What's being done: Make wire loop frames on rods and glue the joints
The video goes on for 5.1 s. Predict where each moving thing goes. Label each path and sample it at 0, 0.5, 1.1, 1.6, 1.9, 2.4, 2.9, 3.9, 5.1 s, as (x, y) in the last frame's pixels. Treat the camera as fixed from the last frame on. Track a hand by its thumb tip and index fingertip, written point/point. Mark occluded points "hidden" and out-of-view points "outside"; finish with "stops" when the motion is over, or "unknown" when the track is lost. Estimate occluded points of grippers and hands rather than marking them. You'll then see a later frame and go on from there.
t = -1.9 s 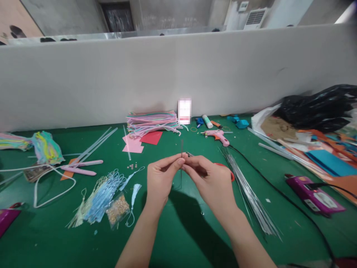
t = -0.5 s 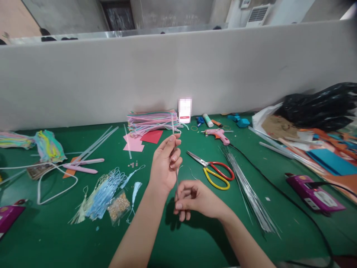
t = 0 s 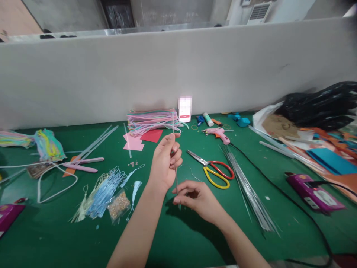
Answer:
bundle of straight metal wire rods: (176, 162) (184, 158) (184, 160) (184, 156) (182, 155) (183, 155) (183, 156) (186, 154) (188, 147)
left hand: (178, 133)/(180, 136) (187, 152)/(192, 159) (184, 154)/(190, 163) (193, 153)/(196, 157) (185, 149)/(194, 155) (188, 148)/(194, 158) (188, 148)/(194, 158) (192, 148)/(194, 159) (189, 152)/(195, 161)
right hand: (171, 200)/(174, 195) (180, 184)/(179, 188) (181, 184)/(179, 189) (182, 184)/(182, 190) (182, 185)/(181, 190) (182, 185)/(181, 190) (181, 186)/(180, 190) (201, 147)/(186, 144) (189, 131)/(193, 138)

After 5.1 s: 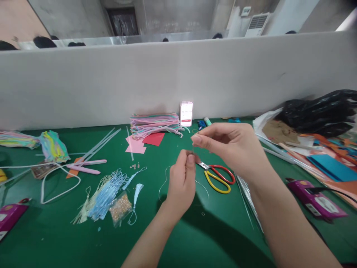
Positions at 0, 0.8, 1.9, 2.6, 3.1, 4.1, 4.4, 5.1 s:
bundle of straight metal wire rods: (191, 151) (202, 171) (204, 173) (179, 202) (177, 203) (176, 204) (174, 201) (171, 201)
left hand: (192, 156)/(197, 165) (181, 203)/(185, 215) (157, 170)/(168, 171) (185, 158)/(184, 166) (179, 161)/(180, 166) (180, 163)/(178, 169) (178, 162)/(176, 168) (175, 164)/(173, 170)
right hand: (192, 137)/(196, 143) (229, 121)/(231, 126) (229, 123)/(231, 127) (177, 153)/(179, 156) (173, 158)/(177, 160) (171, 159)/(175, 162) (180, 160)/(180, 160) (190, 167)/(187, 165)

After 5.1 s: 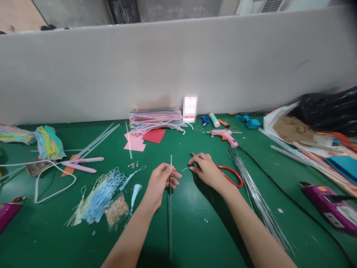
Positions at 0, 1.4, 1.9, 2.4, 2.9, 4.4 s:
bundle of straight metal wire rods: (171, 206) (168, 211) (168, 209) (175, 215) (177, 210) (180, 210)
thin curved binding wire: (211, 198) (211, 198) (200, 199) (199, 204) (198, 201) (200, 204)
left hand: (176, 164)/(174, 171) (177, 169)/(176, 174) (178, 169)/(177, 174) (186, 174)/(184, 180) stops
right hand: (192, 167)/(189, 165) (185, 166)/(185, 165) (190, 162)/(189, 165) (186, 162)/(189, 166) (184, 163)/(184, 166) (183, 161)/(182, 164)

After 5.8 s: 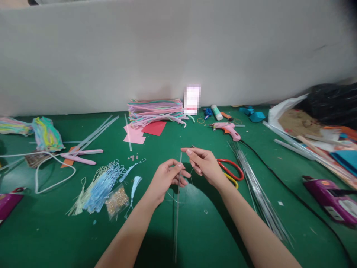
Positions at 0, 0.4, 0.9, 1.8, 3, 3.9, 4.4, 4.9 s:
bundle of straight metal wire rods: (178, 203) (179, 205) (176, 208) (177, 200) (172, 198) stops
thin curved binding wire: (189, 194) (186, 197) (219, 204) (209, 200) (208, 199) (197, 174) (201, 200) (208, 201)
left hand: (184, 162)/(184, 169) (184, 162)/(183, 168) (187, 165)/(186, 172) (190, 169)/(192, 171) (187, 165)/(190, 172) (188, 165)/(188, 173) (191, 167)/(190, 175) (192, 168)/(192, 177)
right hand: (187, 151)/(180, 150) (184, 152)/(178, 152) (187, 154)/(182, 155) (187, 152)/(187, 155) (188, 151)/(188, 153) (196, 148)/(194, 154) (192, 154)/(188, 154) (193, 154)/(191, 157)

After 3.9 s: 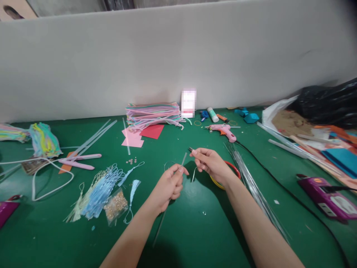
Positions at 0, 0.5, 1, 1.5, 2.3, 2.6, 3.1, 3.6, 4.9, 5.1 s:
bundle of straight metal wire rods: (170, 199) (169, 202) (168, 202) (167, 203) (163, 209) (163, 209) (161, 205) (164, 205) stops
thin curved binding wire: (194, 176) (199, 201) (206, 202) (203, 204) (200, 209) (200, 206) (204, 198) (208, 201) (192, 206) (192, 206)
left hand: (185, 167)/(186, 174) (188, 168)/(188, 177) (189, 170)/(190, 178) (187, 172)/(188, 180) (183, 167)/(182, 175) (183, 168)/(183, 176) (177, 163)/(178, 172) (183, 168)/(184, 176) stops
right hand: (193, 150)/(191, 156) (189, 156)/(185, 157) (190, 156)/(189, 159) (188, 157)/(188, 159) (186, 158)/(181, 160) (187, 156)/(182, 159) (192, 162)/(192, 164) (188, 157)/(187, 158) (185, 159)/(185, 160) (184, 159)/(185, 160)

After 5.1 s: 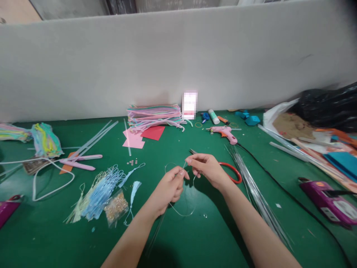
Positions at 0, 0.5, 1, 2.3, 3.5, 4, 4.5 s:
bundle of straight metal wire rods: (167, 206) (167, 207) (176, 191) (175, 185) (166, 178) stops
thin curved binding wire: (193, 208) (198, 210) (202, 201) (194, 195) (186, 189) (184, 189) (182, 190)
left hand: (186, 169)/(186, 179) (186, 171)/(187, 180) (181, 174)/(186, 187) (180, 189)/(177, 199) (165, 180)/(165, 184) (165, 180)/(163, 184) (165, 180)/(163, 185)
right hand: (186, 161)/(186, 162) (185, 162)/(187, 164) (192, 156)/(192, 159) (195, 154)/(195, 156) (193, 169)/(194, 171) stops

